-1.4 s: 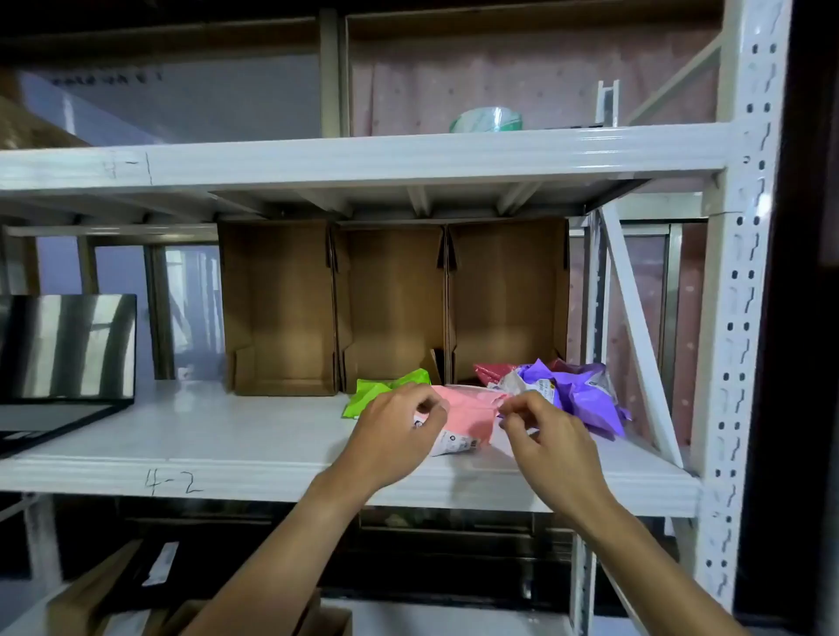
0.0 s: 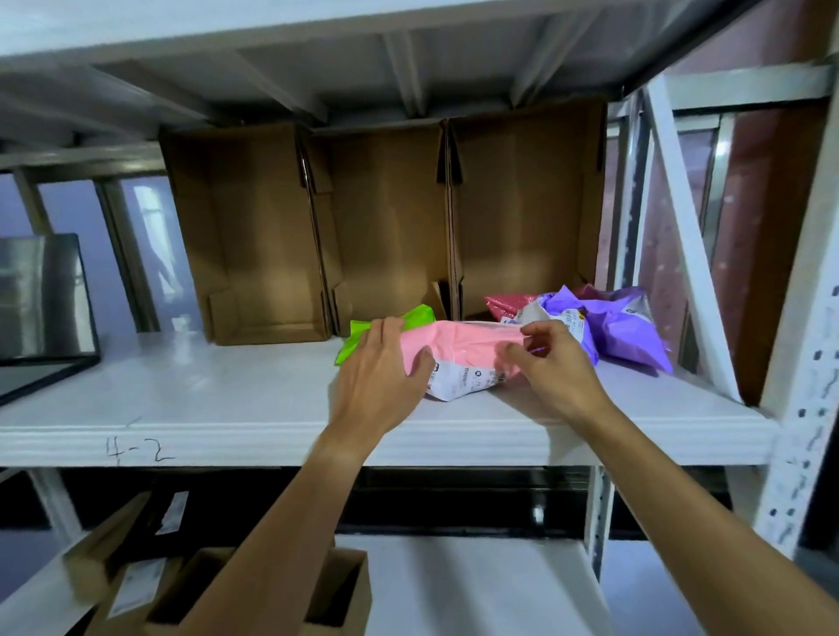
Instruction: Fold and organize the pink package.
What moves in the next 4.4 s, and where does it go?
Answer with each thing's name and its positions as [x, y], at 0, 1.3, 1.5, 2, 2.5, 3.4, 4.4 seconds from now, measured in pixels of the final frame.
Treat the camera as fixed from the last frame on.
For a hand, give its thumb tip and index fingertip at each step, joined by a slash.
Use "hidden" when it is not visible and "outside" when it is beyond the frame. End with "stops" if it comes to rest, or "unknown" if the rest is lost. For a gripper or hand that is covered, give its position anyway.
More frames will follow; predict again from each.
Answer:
left hand: [425, 348]/[404, 331] [418, 341]/[422, 343] [421, 362]/[430, 351] [405, 348]/[400, 350] [439, 386]/[411, 390] [429, 377]/[413, 379] [417, 358]/[404, 370]
right hand: [503, 343]/[518, 331] [534, 326]/[518, 336] [530, 327]/[517, 337] [467, 368]/[503, 385] [493, 359]/[508, 367] [491, 364]/[492, 361] [524, 348]/[520, 335]

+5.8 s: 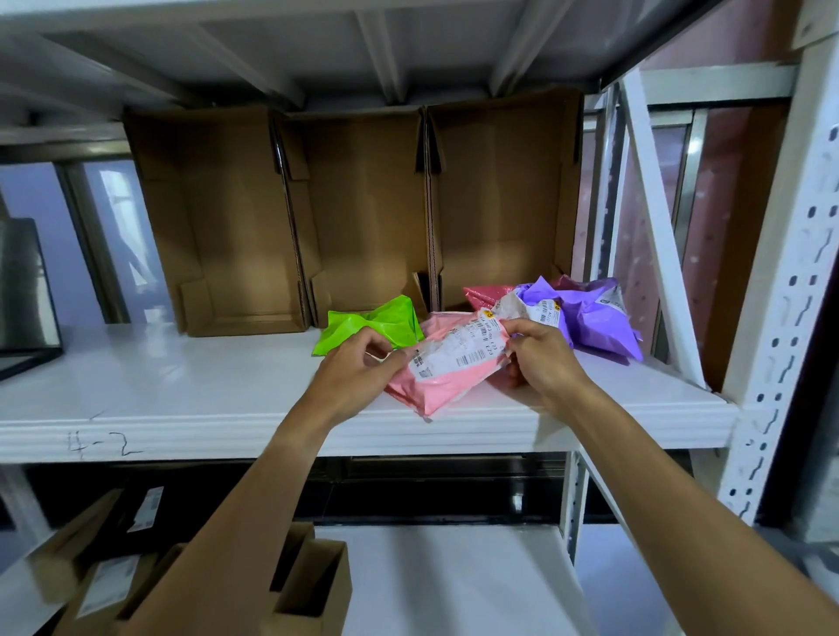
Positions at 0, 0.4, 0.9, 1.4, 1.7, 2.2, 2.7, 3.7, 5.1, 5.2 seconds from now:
pink mailer package with white label: [450, 361] [442, 381] [440, 388] [455, 382] stops
left hand: [411, 350]/[395, 355] [426, 368]/[404, 366] [444, 382]/[442, 363] [457, 374]/[441, 349] [465, 374]/[459, 371] [450, 368]/[460, 360] [435, 362]/[441, 387] [446, 366]/[435, 354] [459, 379]/[438, 352] [451, 378]/[436, 353]
right hand: [518, 350]/[488, 340] [464, 339]/[474, 314] [459, 351]/[454, 328] [463, 370]/[442, 360] [461, 369]/[444, 376] [462, 363]/[445, 369] [461, 371]/[460, 379] [473, 354]/[461, 357] [483, 377]/[456, 361] [485, 373]/[464, 361]

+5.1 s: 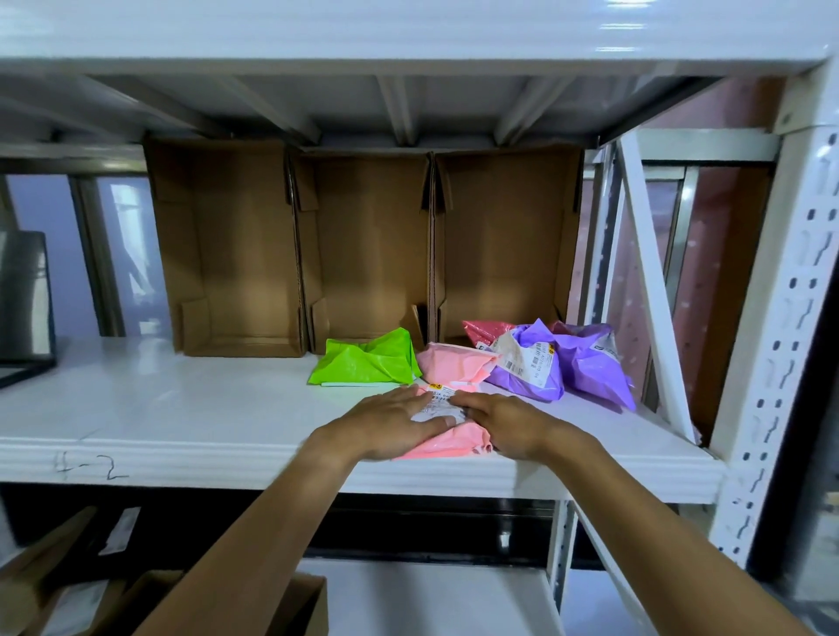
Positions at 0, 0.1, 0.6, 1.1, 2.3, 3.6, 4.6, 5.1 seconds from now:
left hand: [453, 419]/[433, 388] [445, 417]/[431, 390] [454, 416]/[455, 398] [430, 427]/[427, 401] [446, 403]/[443, 397] [434, 401]/[442, 392] [449, 403]/[443, 386] [453, 402]/[445, 394]
right hand: [476, 417]/[451, 399] [478, 414]/[457, 399] [474, 414]/[457, 415] [469, 411]/[450, 406] [461, 401]/[442, 381] [455, 397]/[437, 388] [457, 415]/[441, 398] [452, 403]/[437, 395]

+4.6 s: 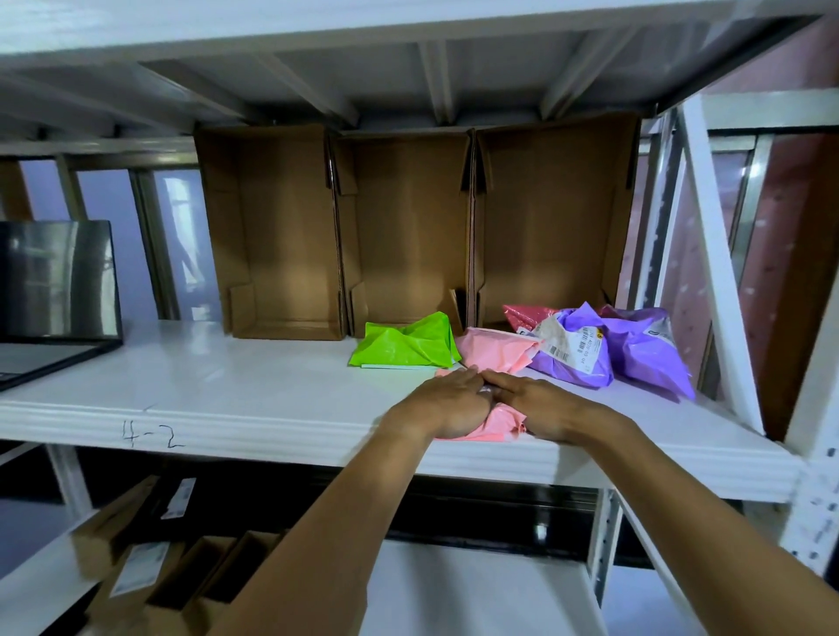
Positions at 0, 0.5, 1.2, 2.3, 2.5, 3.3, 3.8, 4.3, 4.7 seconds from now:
pink mailer package with white label: [489, 408] [493, 408] [494, 407] [471, 405] [455, 409] [495, 405] [547, 413] [618, 417] [628, 414]
left hand: [490, 387]/[484, 369] [495, 385]/[486, 378] [491, 390]/[484, 372] [437, 384]/[439, 378] [440, 385]/[444, 393] [438, 378]/[434, 395] [447, 369]/[434, 387] [447, 376]/[436, 399] [450, 378]/[432, 406]
right hand: [500, 399]/[482, 382] [494, 386]/[478, 378] [494, 393]/[477, 379] [498, 385]/[488, 387] [458, 378]/[466, 374] [489, 415]/[500, 422] [553, 416]/[564, 436] [630, 426]/[634, 437] [626, 415]/[639, 432]

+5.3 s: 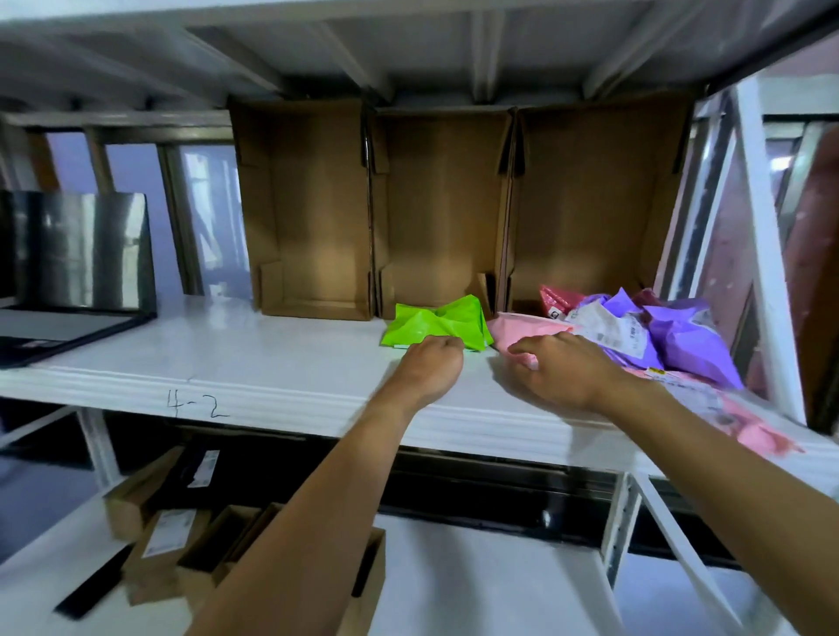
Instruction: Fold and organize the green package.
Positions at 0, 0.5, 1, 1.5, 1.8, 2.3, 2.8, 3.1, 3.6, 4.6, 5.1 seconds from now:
green mailer package with white label: [437, 324] [441, 323] [437, 327] [447, 342] [474, 350] [503, 359] [501, 357] [499, 366] [503, 376] [501, 389] [503, 388]
left hand: [443, 349]/[448, 350] [413, 330]/[412, 315] [412, 350]/[403, 322] [406, 367]/[425, 327] [433, 368]/[445, 336] [482, 355]/[478, 361] [477, 352]/[477, 349] [473, 354]/[477, 354] [450, 338]/[431, 343] [498, 379]/[484, 361] [502, 376]/[477, 351]
right hand: [509, 358]/[511, 360] [458, 347]/[466, 310] [464, 353]/[459, 318] [468, 376]/[471, 332] [508, 381]/[508, 323] [543, 359]/[544, 328] [534, 357]/[535, 347] [531, 358]/[531, 375] [543, 376]/[539, 362] [550, 378]/[538, 380] [541, 341]/[550, 368]

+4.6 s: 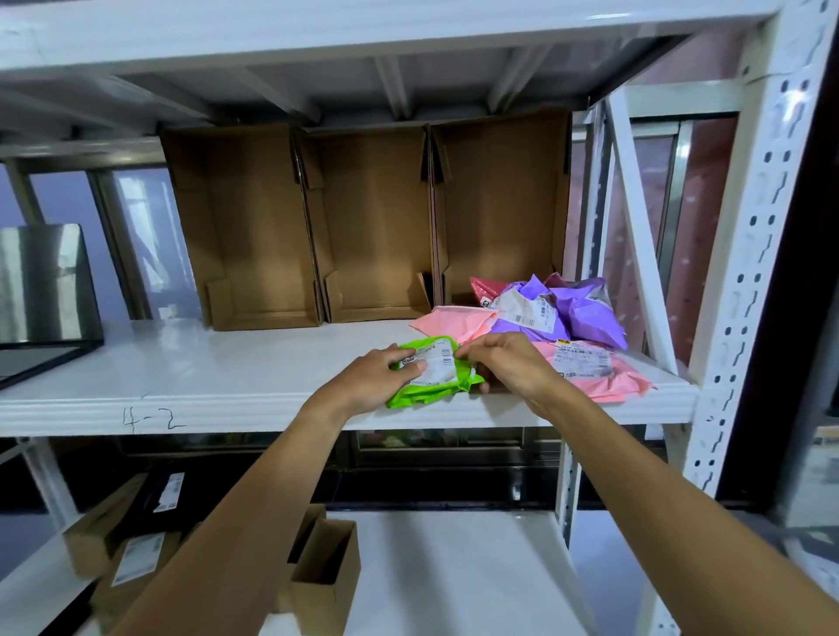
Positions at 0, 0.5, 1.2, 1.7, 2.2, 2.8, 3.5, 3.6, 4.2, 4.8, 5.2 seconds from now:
green mailer package with white label: [431, 371] [435, 371] [436, 374] [437, 385] [438, 385] [415, 366] [417, 344] [426, 338] [427, 334] [429, 349] [435, 359]
left hand: [426, 362]/[418, 349] [429, 359]/[411, 342] [435, 353]/[407, 337] [400, 340]/[400, 354] [400, 338]/[403, 352] [399, 336]/[399, 344] [407, 331]/[401, 351] [412, 333]/[406, 352] [401, 340]/[401, 340] [423, 340]/[420, 329] [423, 347]/[422, 332]
right hand: [468, 356]/[459, 359] [462, 326]/[474, 349] [464, 338]/[471, 347] [446, 330]/[450, 349] [461, 337]/[457, 342] [441, 325]/[443, 346] [435, 339]/[438, 354] [442, 333]/[439, 346] [461, 339]/[465, 319] [454, 332]/[458, 317] [456, 354]/[452, 326]

